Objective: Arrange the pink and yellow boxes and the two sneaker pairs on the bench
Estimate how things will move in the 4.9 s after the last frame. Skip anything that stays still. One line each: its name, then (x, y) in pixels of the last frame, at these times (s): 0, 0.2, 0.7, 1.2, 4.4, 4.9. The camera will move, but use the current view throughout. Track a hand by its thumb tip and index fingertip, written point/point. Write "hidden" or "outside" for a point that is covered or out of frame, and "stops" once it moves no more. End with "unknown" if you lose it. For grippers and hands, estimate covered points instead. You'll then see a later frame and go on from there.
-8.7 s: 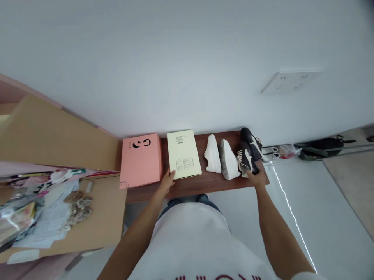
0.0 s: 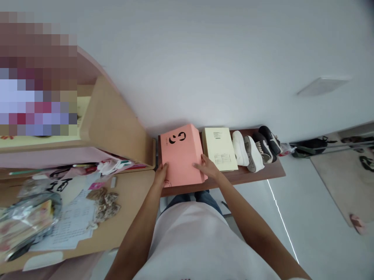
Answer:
pink shoe box: (183, 156) (181, 156) (178, 154) (178, 153) stops
left hand: (168, 163)/(169, 164) (166, 162)/(166, 158) (164, 161)/(164, 156) (164, 158)/(157, 152) (206, 153)/(201, 153) (210, 151)/(210, 154)
right hand: (193, 164)/(196, 157) (192, 161)/(193, 157) (188, 160)/(191, 156) (190, 157)/(197, 149) unknown

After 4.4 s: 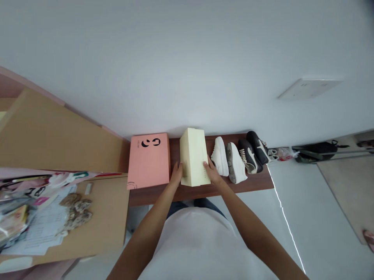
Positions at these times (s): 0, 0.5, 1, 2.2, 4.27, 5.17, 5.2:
pale yellow shoe box: (195, 157) (198, 155) (192, 156) (190, 156) (187, 157) stops
white sneaker: (220, 156) (220, 156) (220, 156) (220, 156) (219, 153) (212, 150) (212, 150)
white sneaker: (236, 163) (236, 163) (236, 163) (236, 163) (233, 159) (228, 149) (228, 149)
left hand: (180, 162)/(178, 161) (186, 160)/(189, 163) (181, 161)/(180, 160) (183, 159)/(173, 155) (223, 171)/(219, 166) (220, 168)/(220, 167) (220, 168)/(220, 166)

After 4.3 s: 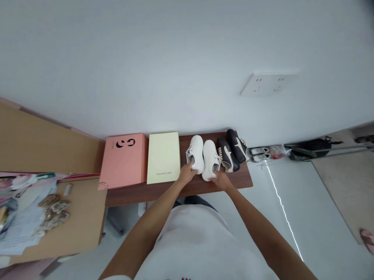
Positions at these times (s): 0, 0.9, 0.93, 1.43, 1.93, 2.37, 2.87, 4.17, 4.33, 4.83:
white sneaker: (210, 159) (205, 149) stops
black sneaker with cream laces: (227, 155) (227, 155) (227, 155) (227, 155) (227, 155) (224, 151) (225, 155) (222, 147) stops
left hand: (197, 171)/(195, 166) (195, 168)/(196, 167) (194, 168)/(196, 167) (193, 168)/(194, 167) (195, 169)/(193, 166) (216, 171)/(217, 169) (231, 175)/(229, 172) (229, 163)/(228, 160) stops
right hand: (209, 179)/(211, 177) (207, 167)/(206, 168) (207, 167)/(206, 168) (206, 166)/(205, 167) (205, 167)/(206, 166) (223, 161)/(224, 160) (243, 164)/(245, 158) (240, 160)/(238, 157) stops

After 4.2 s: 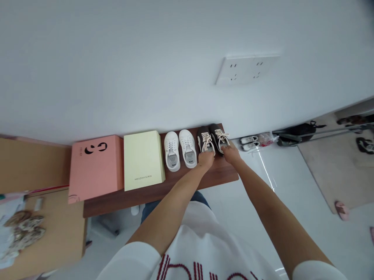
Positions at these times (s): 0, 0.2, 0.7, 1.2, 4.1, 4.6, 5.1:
pale yellow shoe box: (144, 160) (144, 160) (144, 160) (144, 160) (142, 162) (136, 168) (148, 170)
black sneaker with cream laces: (206, 142) (204, 143) (204, 143) (204, 143) (189, 151) stops
black sneaker with cream laces: (219, 138) (219, 138) (219, 139) (218, 141) (200, 149) stops
left hand: (213, 159)/(212, 156) (211, 160)/(211, 156) (212, 160)/(212, 156) (208, 160)/(209, 156) (128, 176)/(139, 178) (113, 186)/(128, 185) unknown
right hand: (225, 155)/(223, 152) (225, 155)/(222, 153) (224, 156)/(221, 154) (221, 155)/(219, 153) (142, 186)/(156, 175) (112, 204)/(117, 188) (154, 186)/(165, 179)

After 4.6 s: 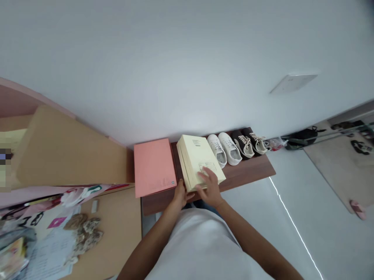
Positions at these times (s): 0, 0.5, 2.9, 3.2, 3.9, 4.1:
right hand: (197, 187)/(196, 175) (215, 177)/(218, 173) unknown

